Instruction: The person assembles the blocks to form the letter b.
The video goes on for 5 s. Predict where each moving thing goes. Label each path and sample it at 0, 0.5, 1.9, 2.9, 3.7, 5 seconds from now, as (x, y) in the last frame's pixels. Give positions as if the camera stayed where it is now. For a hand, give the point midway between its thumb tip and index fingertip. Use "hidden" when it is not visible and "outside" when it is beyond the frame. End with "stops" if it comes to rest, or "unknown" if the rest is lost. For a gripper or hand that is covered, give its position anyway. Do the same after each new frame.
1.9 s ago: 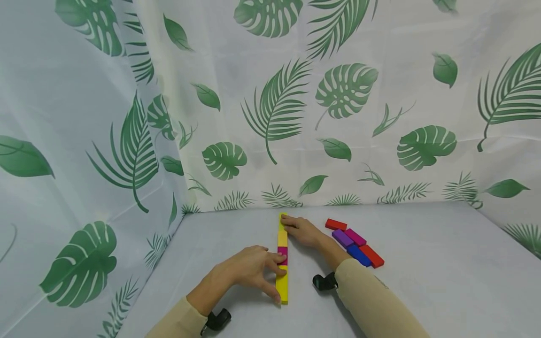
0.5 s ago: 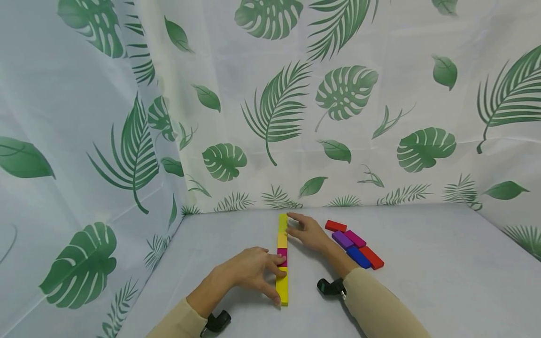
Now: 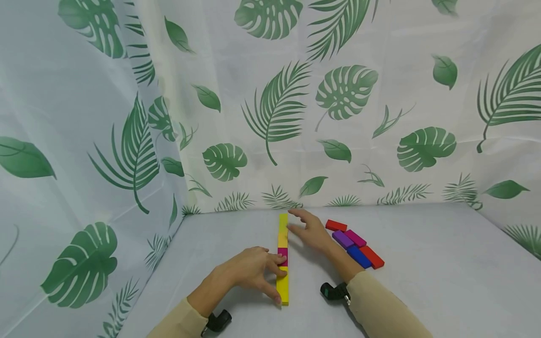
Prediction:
right hand: (297, 218) (302, 216) (330, 211) (337, 218) stops

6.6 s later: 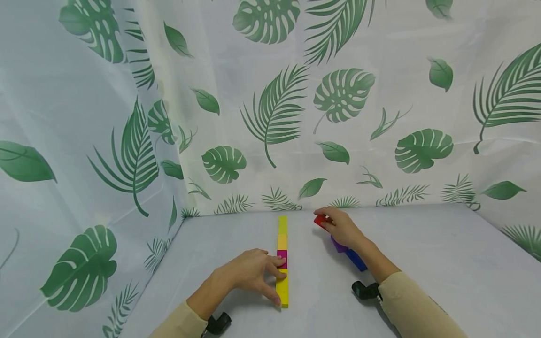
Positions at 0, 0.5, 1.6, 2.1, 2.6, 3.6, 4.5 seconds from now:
red block: (322, 221) (316, 228) (304, 248) (301, 251) (300, 251) stops
right hand: (327, 218) (320, 225) (306, 245) (304, 248) stops

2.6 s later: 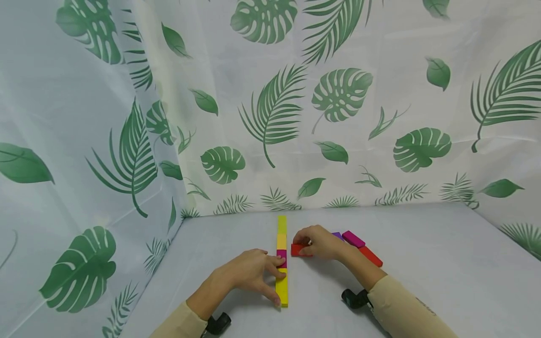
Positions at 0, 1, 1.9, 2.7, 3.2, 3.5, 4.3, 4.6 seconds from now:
right hand: (304, 248) (303, 249) (302, 251) (302, 251) (301, 251) (303, 242) (317, 226) (327, 226)

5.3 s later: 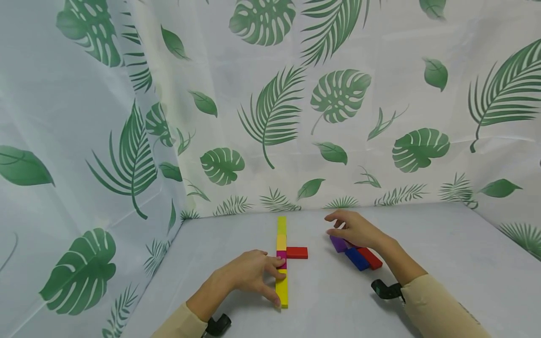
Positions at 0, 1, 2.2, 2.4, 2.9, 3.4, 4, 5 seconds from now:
purple block: (339, 244) (338, 242) (335, 243) (333, 243) (331, 242) (327, 242) (323, 247) (318, 255)
right hand: (334, 227) (337, 234) (338, 241) (337, 242) (334, 243) (333, 241) (328, 245) (322, 255)

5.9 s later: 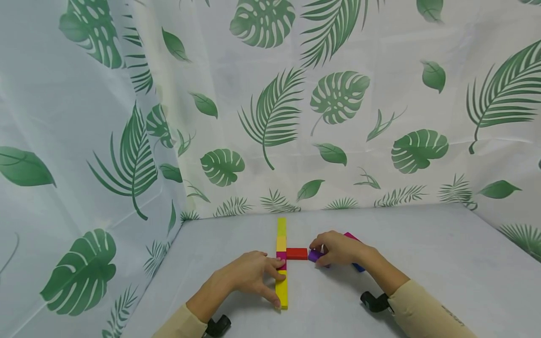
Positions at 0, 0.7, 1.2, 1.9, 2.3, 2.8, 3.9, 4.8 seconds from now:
right hand: (320, 258) (320, 258) (321, 257) (320, 257) (320, 257) (320, 256) (335, 229) (346, 231)

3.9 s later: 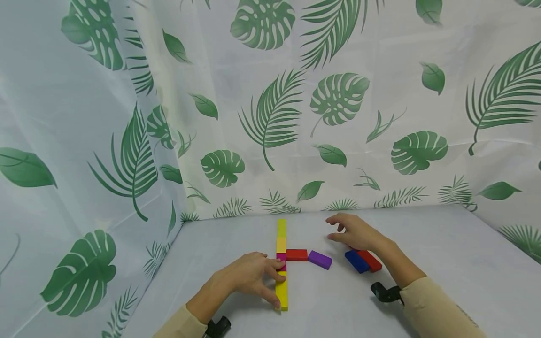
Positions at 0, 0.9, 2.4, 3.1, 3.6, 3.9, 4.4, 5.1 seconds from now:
magenta block: (351, 238) (351, 238) (350, 239) (348, 234) (343, 231) (341, 231) (339, 243) (339, 253)
right hand: (335, 230) (346, 232) (352, 238) (351, 233) (346, 229) (342, 230) (339, 241) (339, 252)

